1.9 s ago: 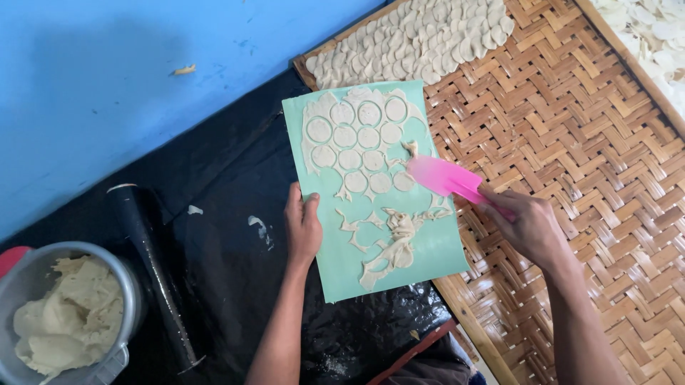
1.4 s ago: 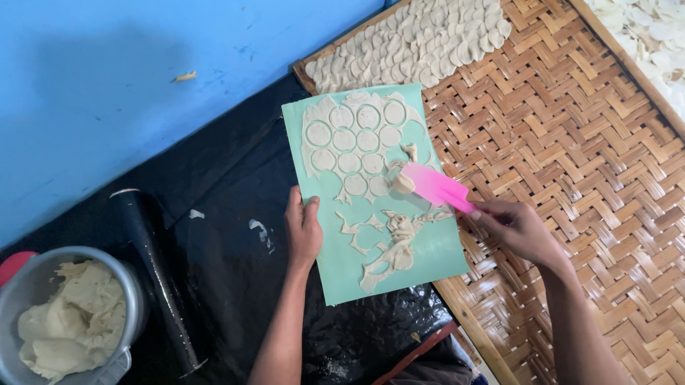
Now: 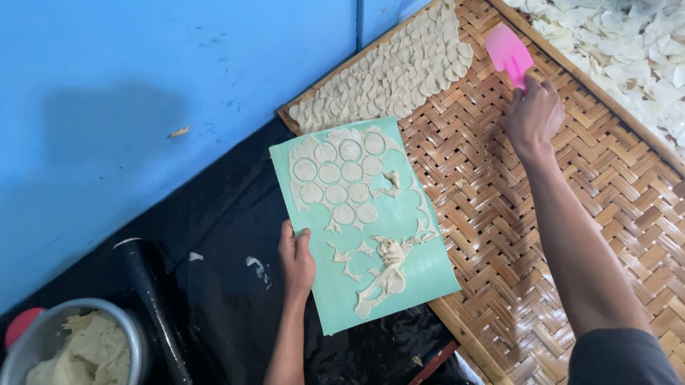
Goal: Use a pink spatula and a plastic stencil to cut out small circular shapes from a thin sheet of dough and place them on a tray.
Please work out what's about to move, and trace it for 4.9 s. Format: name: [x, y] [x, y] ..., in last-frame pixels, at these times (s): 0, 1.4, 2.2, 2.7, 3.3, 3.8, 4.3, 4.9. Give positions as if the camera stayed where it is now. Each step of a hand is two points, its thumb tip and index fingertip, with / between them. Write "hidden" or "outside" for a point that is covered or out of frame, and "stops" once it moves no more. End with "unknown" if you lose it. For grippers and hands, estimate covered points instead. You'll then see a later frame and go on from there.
pink spatula: [512, 57] [415, 218] [404, 213] [413, 220] [431, 220] [440, 206] [491, 90] [492, 52]
round dough disc: [366, 213] [366, 213] [367, 214] [378, 215] [395, 211] [407, 193] [466, 68] [465, 38]
right hand: [520, 89]/[526, 77] [441, 246]/[442, 232] [434, 237]/[435, 225] [448, 248]/[444, 234] [460, 249]/[458, 241] [469, 240]/[464, 233] [502, 124]/[501, 121] [500, 78]/[506, 76]

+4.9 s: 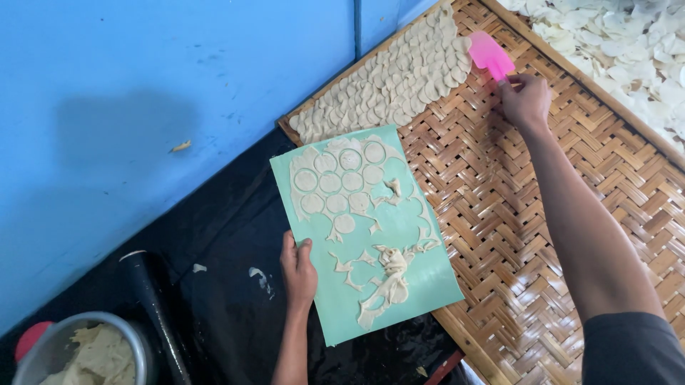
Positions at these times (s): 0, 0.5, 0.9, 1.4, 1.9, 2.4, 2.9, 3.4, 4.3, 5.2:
pink spatula: [492, 57] [490, 66] [393, 217] [378, 224] [390, 225] [383, 224] [391, 229] [481, 106] [492, 45] [398, 197]
round dough disc: [345, 224] [345, 224] [345, 224] [345, 224] [345, 224] [345, 224] [353, 227] [456, 85] [462, 37] hidden
right hand: [501, 82]/[507, 80] [503, 105]/[507, 91] [429, 247]/[428, 229] [411, 258]/[410, 240] [418, 258]/[420, 241] [415, 252]/[414, 237] [428, 260]/[422, 252] [495, 139]/[499, 130] [502, 71]/[510, 65] [435, 227]/[433, 209]

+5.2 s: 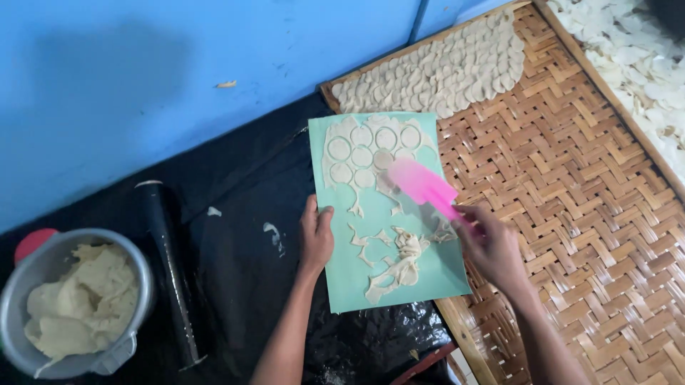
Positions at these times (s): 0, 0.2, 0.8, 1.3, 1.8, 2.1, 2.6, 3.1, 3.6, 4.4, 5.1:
pink spatula: [427, 187] [422, 198] [419, 214] [408, 217] [432, 205] [424, 201] [403, 216] [434, 212] [427, 192] [420, 196] [447, 201]
round dough disc: [386, 180] [386, 180] [386, 180] [386, 180] [386, 180] [386, 180] [386, 180] [386, 180] [386, 180] [384, 185] [420, 189]
right hand: [459, 222]/[460, 205] [444, 236]/[447, 221] [449, 246]/[453, 236] [435, 251]/[437, 236] [458, 249]/[460, 232] [450, 244]/[453, 228] [436, 255]/[436, 236] [459, 249]/[463, 236] [449, 230]/[452, 216] [450, 231]/[451, 218] [480, 238]/[473, 239]

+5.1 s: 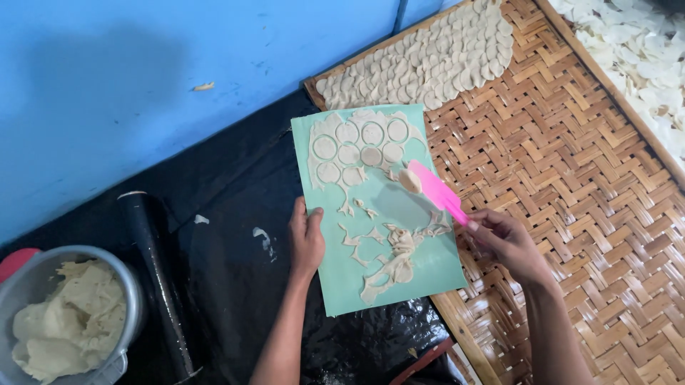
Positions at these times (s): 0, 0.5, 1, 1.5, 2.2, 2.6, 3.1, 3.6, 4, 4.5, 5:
pink spatula: [438, 191] [520, 105] [533, 28] [535, 22] [399, 189] [348, 235] [332, 235] [326, 243] [349, 242] [336, 222] [359, 209]
green plastic sheet with cut dough: [376, 209] [381, 210] [381, 210] [382, 210] [327, 257] [295, 278] stops
round dough disc: [410, 181] [500, 80] [511, 7] [507, 11] hidden hidden hidden hidden hidden hidden hidden
left hand: [318, 209]/[321, 200] [321, 207]/[327, 198] [321, 206]/[326, 196] [321, 207]/[327, 195] [265, 268]/[269, 257] [238, 301]/[239, 287] [232, 304]/[233, 290] [231, 304]/[233, 291] [232, 302]/[233, 288] stops
right hand: [472, 227]/[464, 228] [524, 142]/[526, 140] [540, 55]/[546, 55] [542, 55]/[547, 46] [430, 225]/[430, 208] [385, 262]/[379, 245] [373, 261]/[365, 243] [372, 259]/[362, 244] [393, 262]/[382, 244] [373, 251]/[366, 233] [388, 245]/[390, 230]

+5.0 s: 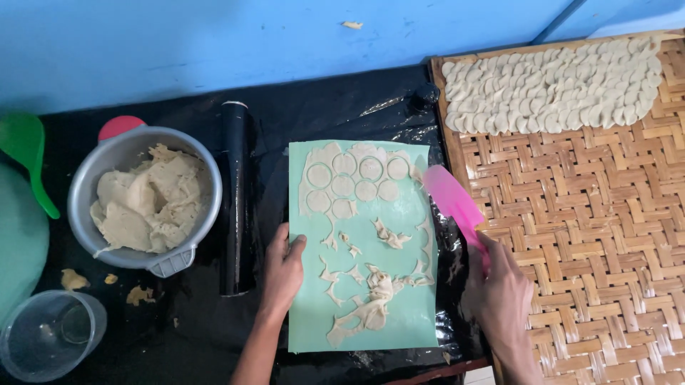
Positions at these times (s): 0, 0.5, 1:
pink spatula: [456, 204] [431, 207] [432, 203]
right hand: [473, 249]/[479, 236] [452, 245]/[456, 234] [459, 241]/[464, 228]

